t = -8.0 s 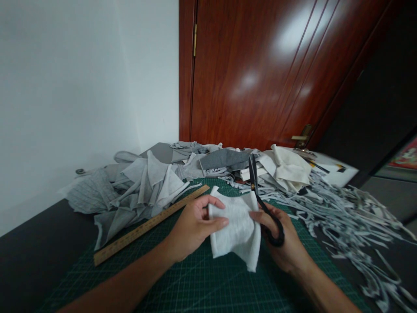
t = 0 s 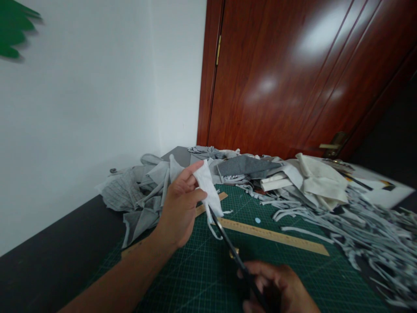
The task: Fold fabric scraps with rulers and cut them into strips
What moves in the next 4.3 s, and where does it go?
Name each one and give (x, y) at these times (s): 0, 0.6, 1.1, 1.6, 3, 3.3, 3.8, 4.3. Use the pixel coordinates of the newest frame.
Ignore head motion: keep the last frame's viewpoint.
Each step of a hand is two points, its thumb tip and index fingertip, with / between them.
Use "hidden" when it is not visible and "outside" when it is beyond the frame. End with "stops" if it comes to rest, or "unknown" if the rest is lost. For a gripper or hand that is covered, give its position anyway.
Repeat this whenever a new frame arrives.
left hand: (215, 191)/(206, 163) (211, 199)/(208, 162) (219, 208)/(205, 159) (219, 210)/(206, 158) (220, 214)/(208, 156) (221, 214)/(206, 156) (218, 216)/(205, 157) (218, 216)/(203, 159)

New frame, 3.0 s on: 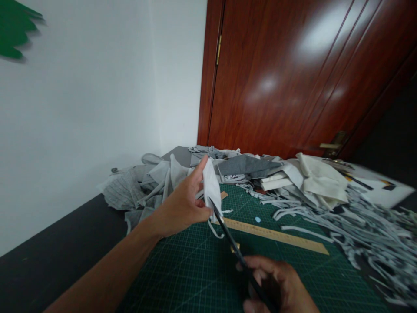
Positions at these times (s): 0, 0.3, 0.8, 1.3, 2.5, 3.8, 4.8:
left hand: (220, 212)/(208, 156) (221, 213)/(206, 155) (218, 214)/(205, 157) (218, 214)/(204, 158) (222, 217)/(208, 156) (218, 187)/(208, 167) (221, 201)/(204, 159)
right hand: (241, 311)/(236, 270) outside/(234, 278) outside/(235, 280) outside/(234, 281) outside/(236, 282) outside/(237, 279) (241, 302)/(235, 275)

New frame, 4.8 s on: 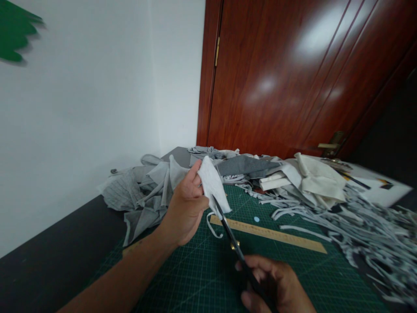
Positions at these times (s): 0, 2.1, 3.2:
left hand: (219, 201)/(203, 160) (222, 194)/(209, 165) (227, 208)/(211, 160)

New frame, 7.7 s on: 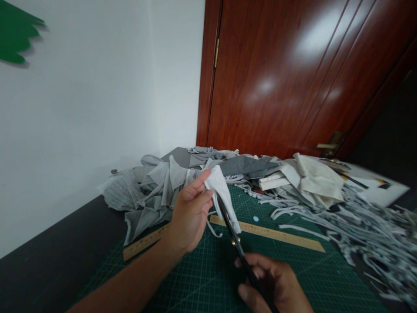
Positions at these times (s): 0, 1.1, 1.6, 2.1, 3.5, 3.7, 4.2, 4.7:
white fabric scrap: (221, 193) (221, 190) (222, 190) (224, 191) (230, 198) (230, 198) (230, 198) (227, 194)
left hand: (218, 188)/(213, 169) (225, 201)/(215, 166) (227, 206)/(211, 164) (230, 209)/(213, 165) (235, 211)/(213, 170) stops

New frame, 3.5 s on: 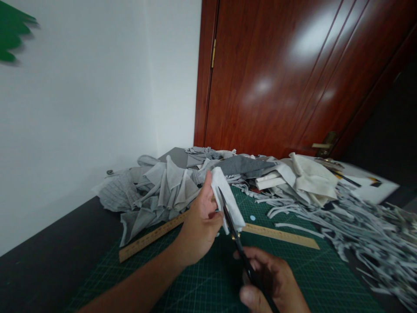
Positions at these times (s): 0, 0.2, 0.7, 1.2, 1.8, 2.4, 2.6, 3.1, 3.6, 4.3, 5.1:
left hand: (231, 211)/(210, 170) (232, 212)/(210, 170) (231, 211)/(210, 170) (229, 214)/(206, 167) (232, 210)/(207, 165) (232, 212)/(210, 168) (233, 213)/(210, 169) (235, 215)/(216, 172) (234, 214)/(216, 173) (229, 199)/(217, 169) (233, 205)/(222, 178)
right hand: (239, 296)/(231, 261) (239, 297)/(230, 262) (239, 296)/(232, 259) (236, 295)/(233, 258) (234, 285)/(232, 260) (234, 283)/(231, 262) (233, 281)/(231, 263) (236, 278)/(231, 259) (233, 277)/(231, 261) (232, 278)/(230, 261) (238, 281)/(230, 260)

